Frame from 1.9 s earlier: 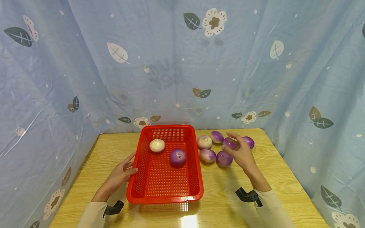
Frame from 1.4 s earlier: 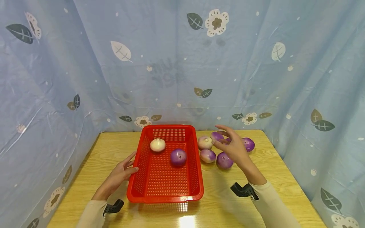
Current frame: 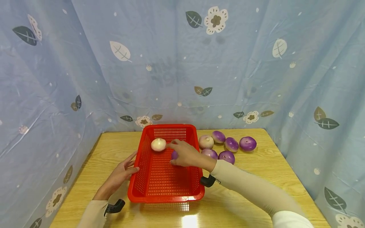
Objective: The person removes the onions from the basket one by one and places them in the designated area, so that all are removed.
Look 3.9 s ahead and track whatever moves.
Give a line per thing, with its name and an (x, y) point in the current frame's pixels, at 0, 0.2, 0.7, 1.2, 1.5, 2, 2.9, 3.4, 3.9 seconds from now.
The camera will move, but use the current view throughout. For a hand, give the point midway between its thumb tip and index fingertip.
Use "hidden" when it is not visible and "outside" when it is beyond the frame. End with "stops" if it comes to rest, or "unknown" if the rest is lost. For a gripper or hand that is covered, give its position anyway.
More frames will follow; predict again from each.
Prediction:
purple and white onion: (178, 156) (178, 156) (178, 156) (178, 157) (177, 156) (177, 154) (177, 150) (182, 148) (182, 156)
right hand: (168, 156) (166, 158) (168, 157) (173, 158) (173, 159) (171, 158) (173, 153) (179, 149) (182, 155)

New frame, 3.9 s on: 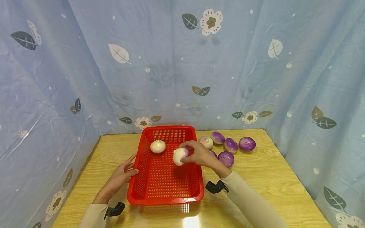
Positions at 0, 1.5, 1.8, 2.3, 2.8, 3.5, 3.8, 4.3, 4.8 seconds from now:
purple and white onion: (181, 156) (213, 144) (221, 145) (237, 148) (243, 154) (243, 158) (243, 160) stops
right hand: (181, 156) (218, 145) (226, 145) (242, 149) (248, 154) (248, 158) (247, 159) (248, 160) (256, 150)

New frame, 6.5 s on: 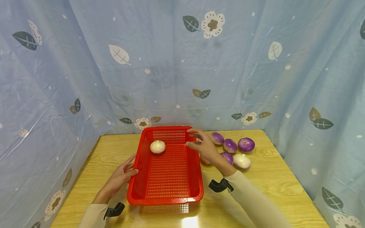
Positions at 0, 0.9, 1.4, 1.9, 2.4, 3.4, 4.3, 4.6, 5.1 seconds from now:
right hand: (187, 138) (161, 138) (158, 140) (158, 144) (156, 147) (155, 150) (154, 141) (155, 139) (160, 140)

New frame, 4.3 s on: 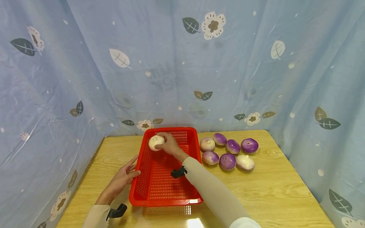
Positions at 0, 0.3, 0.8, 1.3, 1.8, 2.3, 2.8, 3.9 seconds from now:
white onion: (157, 142) (157, 141) (161, 142) (172, 141) (190, 143) (208, 151) (216, 164) (215, 175)
right hand: (156, 141) (156, 140) (161, 141) (173, 140) (192, 142) (211, 151) (220, 163) (218, 174)

